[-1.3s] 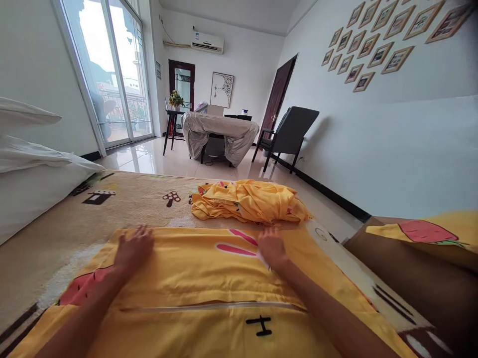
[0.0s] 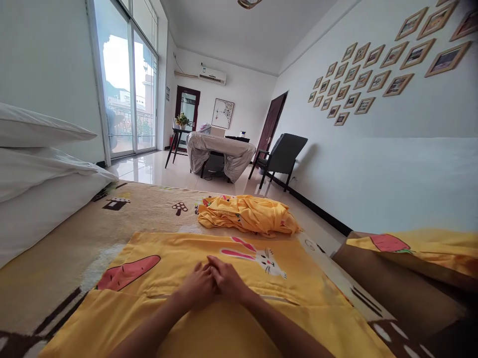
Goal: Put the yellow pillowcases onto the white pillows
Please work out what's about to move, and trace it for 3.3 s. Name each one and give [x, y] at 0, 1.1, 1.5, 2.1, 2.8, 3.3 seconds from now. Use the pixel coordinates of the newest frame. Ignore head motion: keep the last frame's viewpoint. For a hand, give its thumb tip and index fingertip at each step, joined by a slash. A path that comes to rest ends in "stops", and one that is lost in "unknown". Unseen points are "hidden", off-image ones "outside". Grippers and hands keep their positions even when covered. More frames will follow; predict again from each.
yellow rabbit-print pillowcase: [213, 296] [210, 300] [210, 300] [231, 309] [236, 314] [236, 309]
right hand: [215, 267]/[209, 256] [250, 316]/[239, 291] [223, 343]/[217, 305] outside/[223, 332] outside unknown

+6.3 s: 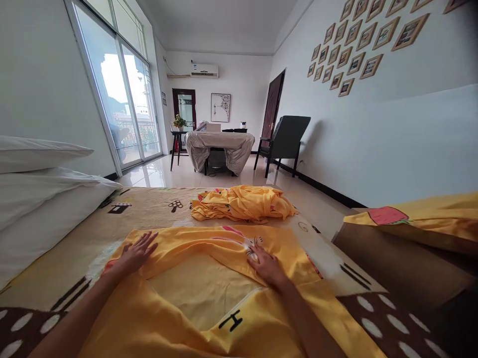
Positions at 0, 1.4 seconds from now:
yellow rabbit-print pillowcase: [209, 293] [199, 280]
left hand: [152, 247]/[156, 237] outside

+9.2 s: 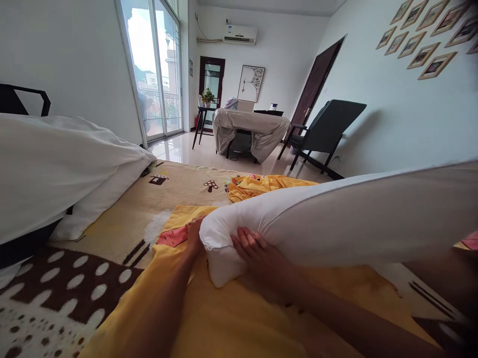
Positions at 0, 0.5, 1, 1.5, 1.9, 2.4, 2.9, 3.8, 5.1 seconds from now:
yellow rabbit-print pillowcase: [243, 310] [243, 310] [243, 310] [243, 310] [243, 310] [243, 310] [243, 310] [220, 337] [234, 297]
white pillow: [336, 224] [313, 209] [308, 201] [307, 201] [307, 205] [307, 205] [303, 206] [356, 194] [375, 284]
right hand: [247, 256]/[234, 238] [244, 239]/[235, 215] [243, 231]/[234, 207] [238, 223]/[230, 206] [238, 228]/[227, 207] [235, 237]/[224, 207] [227, 222]/[227, 219] [277, 159]/[273, 160] [285, 210]/[273, 206]

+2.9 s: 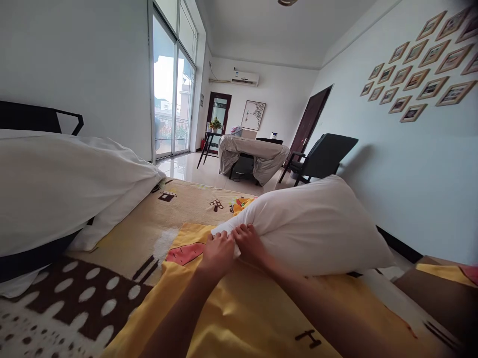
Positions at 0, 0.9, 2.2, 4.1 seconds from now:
yellow rabbit-print pillowcase: [250, 310] [250, 322] [245, 320] [212, 318]
white pillow: [308, 231] [351, 222] [375, 303] [348, 319]
left hand: [228, 251]/[231, 243] [216, 250]/[220, 247] [232, 278]/[238, 271] [229, 245]/[229, 246]
right hand: [235, 243]/[235, 240] [284, 187]/[280, 188] [292, 232]/[281, 228] [263, 269]/[252, 262]

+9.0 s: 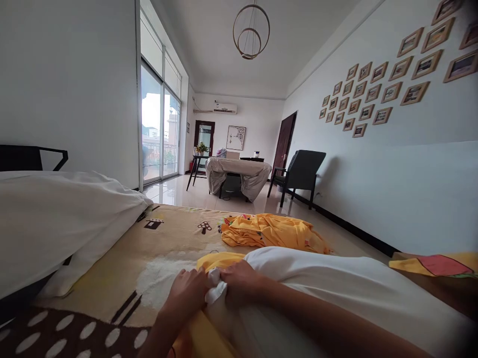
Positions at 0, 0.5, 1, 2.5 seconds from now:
yellow rabbit-print pillowcase: [202, 328] [207, 334] [208, 345] [238, 289]
white pillow: [332, 300] [340, 301] [349, 308] [355, 294]
left hand: [199, 286]/[204, 285] [213, 269]/[215, 279] [223, 274]/[227, 283] [233, 274]/[237, 254]
right hand: [227, 301]/[220, 284] [223, 318]/[222, 299] [227, 300]/[223, 290] [249, 232]/[248, 228]

